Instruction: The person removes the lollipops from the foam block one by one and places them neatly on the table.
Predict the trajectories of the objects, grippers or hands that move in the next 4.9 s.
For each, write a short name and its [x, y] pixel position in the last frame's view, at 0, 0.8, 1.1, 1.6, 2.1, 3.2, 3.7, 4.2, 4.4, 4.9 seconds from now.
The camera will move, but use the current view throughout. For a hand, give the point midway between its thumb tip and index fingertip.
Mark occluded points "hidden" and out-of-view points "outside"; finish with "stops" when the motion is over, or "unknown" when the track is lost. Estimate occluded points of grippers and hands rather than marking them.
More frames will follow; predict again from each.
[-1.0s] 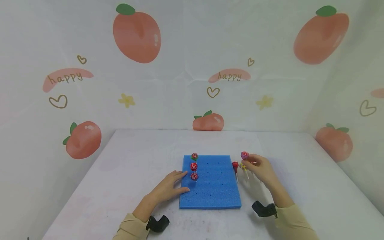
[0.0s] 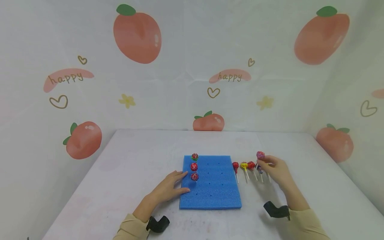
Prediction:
pink lollipop: [260, 157] [269, 157] [271, 158] [274, 159] [276, 161] [276, 165] [276, 167] stops
right hand: [257, 161] [267, 161] [270, 162] [273, 164] [276, 165] [277, 170] [277, 172] stops

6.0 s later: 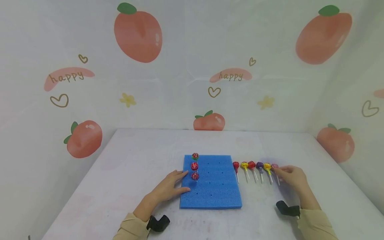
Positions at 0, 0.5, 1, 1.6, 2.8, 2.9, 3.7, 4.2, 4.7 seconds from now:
purple and pink lollipop: [195, 177] [195, 177] [195, 177] [195, 177] [195, 177] [195, 177] [197, 172] [203, 169] [209, 167]
right hand: [277, 171] [264, 164] [236, 168] [207, 177] [193, 182] [193, 181] [195, 177] [201, 175] [207, 174]

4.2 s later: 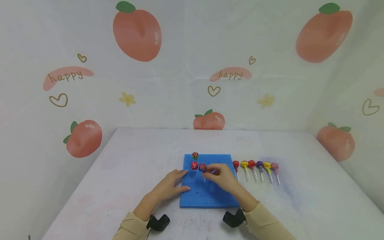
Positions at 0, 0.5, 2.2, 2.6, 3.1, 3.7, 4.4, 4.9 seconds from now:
purple and pink lollipop: [203, 169] [209, 166] [230, 159] [237, 159] [243, 158] [250, 158] [262, 157] [270, 156]
right hand: [201, 175] [207, 173] [228, 166] [235, 165] [241, 165] [248, 165] [261, 164] [269, 163]

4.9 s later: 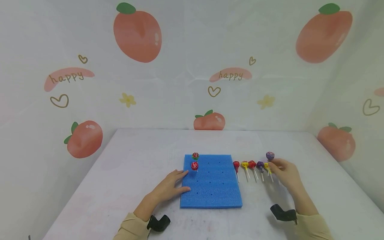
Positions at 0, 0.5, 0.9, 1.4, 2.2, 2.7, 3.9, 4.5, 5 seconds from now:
purple and pink lollipop: [270, 157] [277, 157] [283, 158] [285, 161] [285, 164] [284, 167] stops
right hand: [270, 163] [276, 164] [284, 164] [288, 167] [287, 171] [287, 173] stops

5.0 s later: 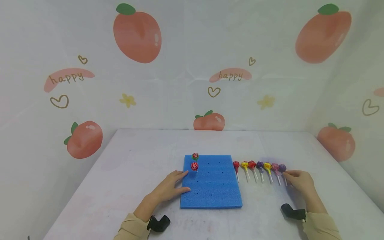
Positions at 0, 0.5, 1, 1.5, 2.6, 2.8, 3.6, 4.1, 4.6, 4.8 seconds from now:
right hand: [286, 175] [286, 173] [282, 168] [260, 165] [211, 171] [203, 173] [194, 172] [194, 171] [195, 169] [195, 168]

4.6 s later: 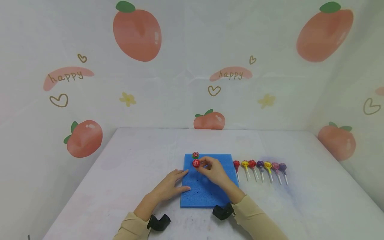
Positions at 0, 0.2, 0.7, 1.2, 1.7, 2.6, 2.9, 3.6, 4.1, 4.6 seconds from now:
red and white lollipop: [196, 163] [197, 163] [202, 162] [208, 161] [214, 160] [226, 158] [232, 156] [244, 154] [254, 155] [263, 154]
right hand: [195, 168] [195, 167] [200, 166] [207, 165] [212, 164] [225, 162] [231, 160] [242, 159] [252, 159] [261, 159]

